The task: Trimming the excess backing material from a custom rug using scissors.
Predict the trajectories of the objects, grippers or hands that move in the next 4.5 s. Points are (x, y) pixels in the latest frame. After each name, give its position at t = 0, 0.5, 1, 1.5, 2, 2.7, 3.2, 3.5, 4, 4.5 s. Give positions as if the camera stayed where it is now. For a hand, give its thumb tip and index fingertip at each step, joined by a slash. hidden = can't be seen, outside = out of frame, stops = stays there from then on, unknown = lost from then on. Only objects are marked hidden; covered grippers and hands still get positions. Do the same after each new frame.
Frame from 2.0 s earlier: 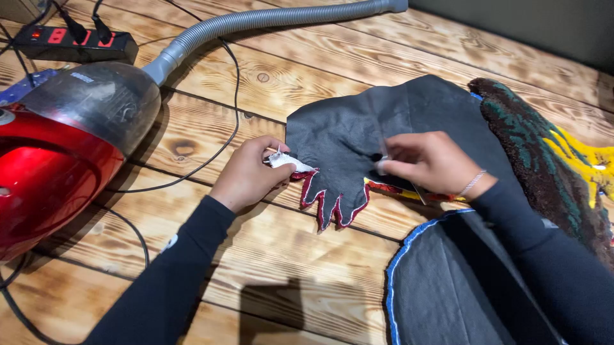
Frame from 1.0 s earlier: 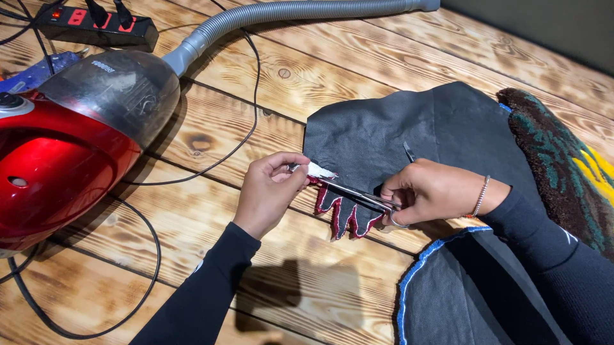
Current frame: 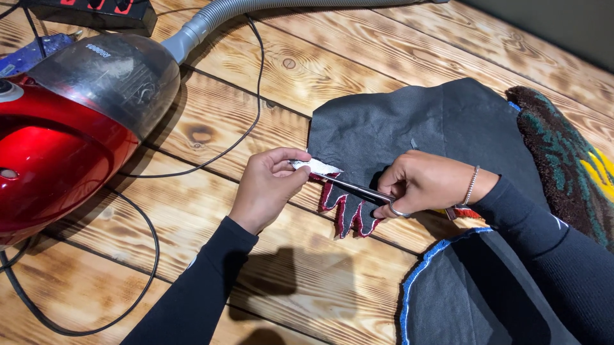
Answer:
right hand: (379, 218)/(400, 211) (381, 208)/(397, 205) (378, 211)/(392, 204) (379, 202)/(383, 199) (389, 201)/(385, 202) (381, 199)/(382, 192) (383, 205)/(380, 204) (387, 203)/(383, 202) (388, 203)/(389, 203) (381, 199)/(385, 199)

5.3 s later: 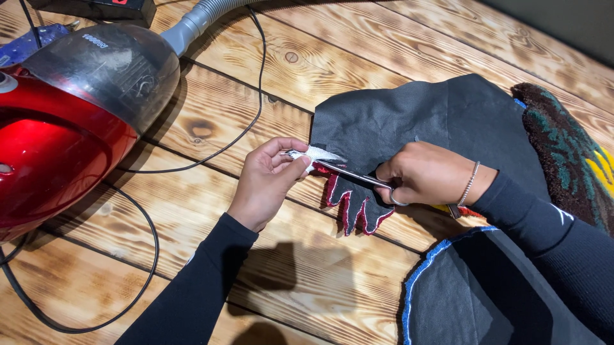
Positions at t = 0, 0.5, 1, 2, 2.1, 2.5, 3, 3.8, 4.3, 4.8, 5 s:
metal scissors: (362, 178) (364, 179) (373, 176) (375, 173) (375, 173) (380, 174) (379, 171) (380, 169) (377, 172) stops
tufted rug with dark gray backing: (489, 156) (492, 155) (495, 137) (496, 197) (496, 197) (496, 192) (498, 196) (494, 190) (492, 199) (497, 201) (497, 200)
left hand: (309, 160)/(309, 149) (311, 161)/(311, 149) (313, 164)/(313, 152) (316, 163)/(315, 152) (316, 163)/(315, 152) (317, 163)/(316, 151) stops
right hand: (390, 196)/(386, 197) (384, 199)/(391, 198) (395, 191)/(395, 187) (396, 194)/(400, 187) (398, 193)/(401, 188) (398, 197)/(430, 185) (411, 187)/(399, 176) (404, 187)/(402, 174) (413, 182)/(410, 174) (410, 192)/(408, 181) (405, 192)/(408, 179)

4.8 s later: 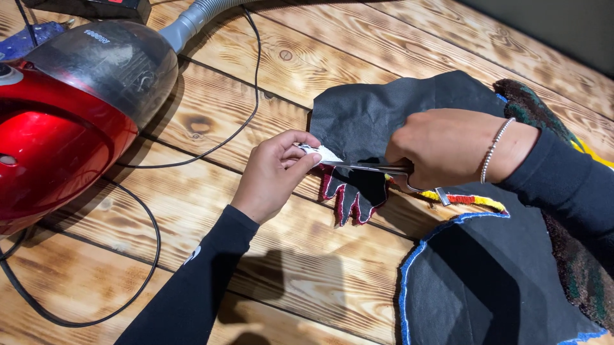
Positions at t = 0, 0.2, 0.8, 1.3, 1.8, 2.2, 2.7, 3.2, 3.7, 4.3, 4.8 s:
metal scissors: (376, 168) (378, 167) (383, 164) (382, 163) (382, 162) (382, 161) (382, 165) (400, 171) (421, 213) (411, 226) (408, 225)
tufted rug with dark gray backing: (489, 190) (489, 189) (489, 184) (492, 183) (491, 181) (491, 181) (491, 183) (507, 196) (489, 161) (518, 199) (515, 198)
left hand: (319, 157)/(319, 146) (319, 156)/(319, 146) (321, 155)/(320, 143) (323, 154)/(320, 135) (325, 153)/(321, 134) (324, 153)/(321, 135) (322, 154)/(320, 135) (322, 172)/(326, 136) (340, 182)/(340, 170) (360, 181)/(353, 179) (360, 183)/(357, 183)
right hand: (407, 183)/(404, 172) (402, 183)/(405, 170) (416, 182)/(417, 169) (408, 185)/(410, 172) (409, 187)/(413, 171) (413, 176)/(414, 166) (414, 175)/(416, 169) (427, 197)/(435, 183) (434, 257)/(453, 244) (409, 260)/(433, 253) (412, 262)/(435, 255)

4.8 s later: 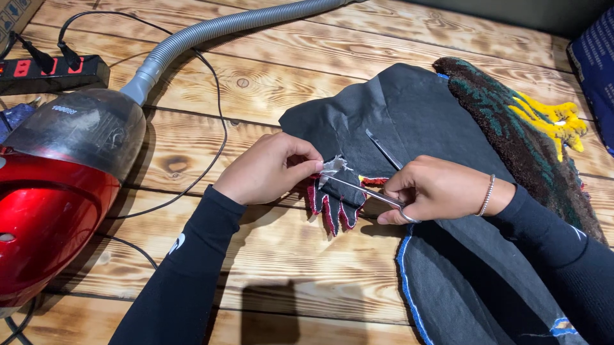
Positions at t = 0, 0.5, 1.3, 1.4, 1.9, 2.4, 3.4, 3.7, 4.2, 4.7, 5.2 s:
right hand: (383, 224)/(403, 214) (377, 213)/(397, 207) (372, 235)/(403, 221) (371, 237)/(405, 223) (371, 237)/(411, 215) (375, 226)/(392, 217) (385, 232)/(405, 215) (386, 230)/(411, 211) (386, 230)/(409, 211) (384, 228)/(409, 212) (380, 235)/(403, 217)

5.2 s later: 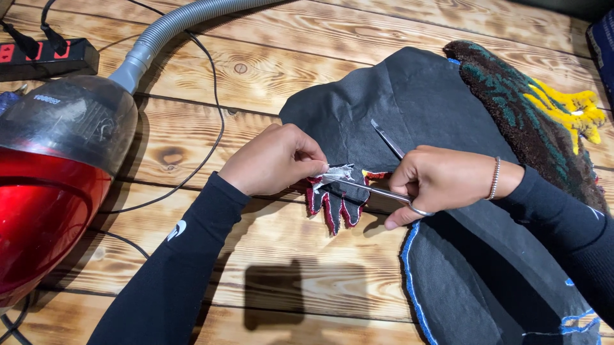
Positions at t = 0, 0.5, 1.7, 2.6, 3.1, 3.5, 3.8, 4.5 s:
metal scissors: (379, 192) (377, 191) (373, 192) (416, 194) (404, 229) (380, 244) (380, 244) (364, 261)
tufted rug with dark gray backing: (463, 137) (463, 137) (463, 137) (479, 146) (498, 170) (501, 181) stops
left hand: (323, 169)/(322, 167) (323, 168)/(322, 166) (323, 170)/(321, 167) (296, 198)/(301, 192) (303, 239)/(296, 232) (307, 252)/(304, 226) (300, 241)/(312, 216) (309, 227)/(308, 220)
right hand: (387, 231)/(411, 212) (388, 228)/(413, 211) (384, 230)/(409, 208) (413, 229)/(453, 218) (403, 270)/(434, 255) (382, 284)/(408, 265) (384, 285)/(405, 267) (361, 293)/(401, 304)

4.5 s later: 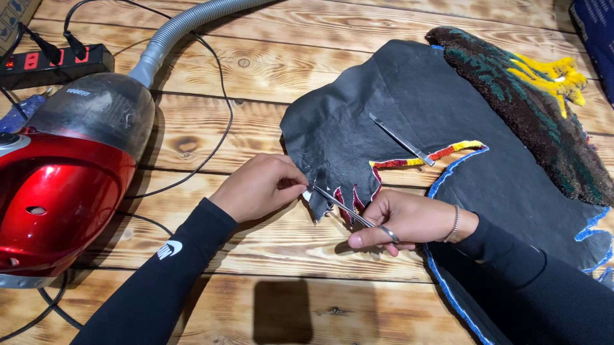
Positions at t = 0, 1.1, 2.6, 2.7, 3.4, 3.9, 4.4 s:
metal scissors: (354, 215) (342, 219) (371, 211) (371, 213) (365, 194) (359, 181) (358, 174)
tufted rug with dark gray backing: (466, 128) (463, 126) (467, 127) (468, 127) (463, 125) (452, 120) (448, 118)
left hand: (303, 190)/(303, 185) (302, 194)/(298, 190) (313, 198)/(315, 179) (312, 190)/(315, 181) (300, 166)/(306, 163) (303, 159)/(312, 158) (306, 159)/(307, 165)
right hand: (352, 241)/(389, 250) (339, 232)/(362, 257) (371, 226)/(392, 252) (370, 231)/(390, 254) (369, 226)/(407, 207) (364, 216)/(387, 200) (365, 208)/(377, 190)

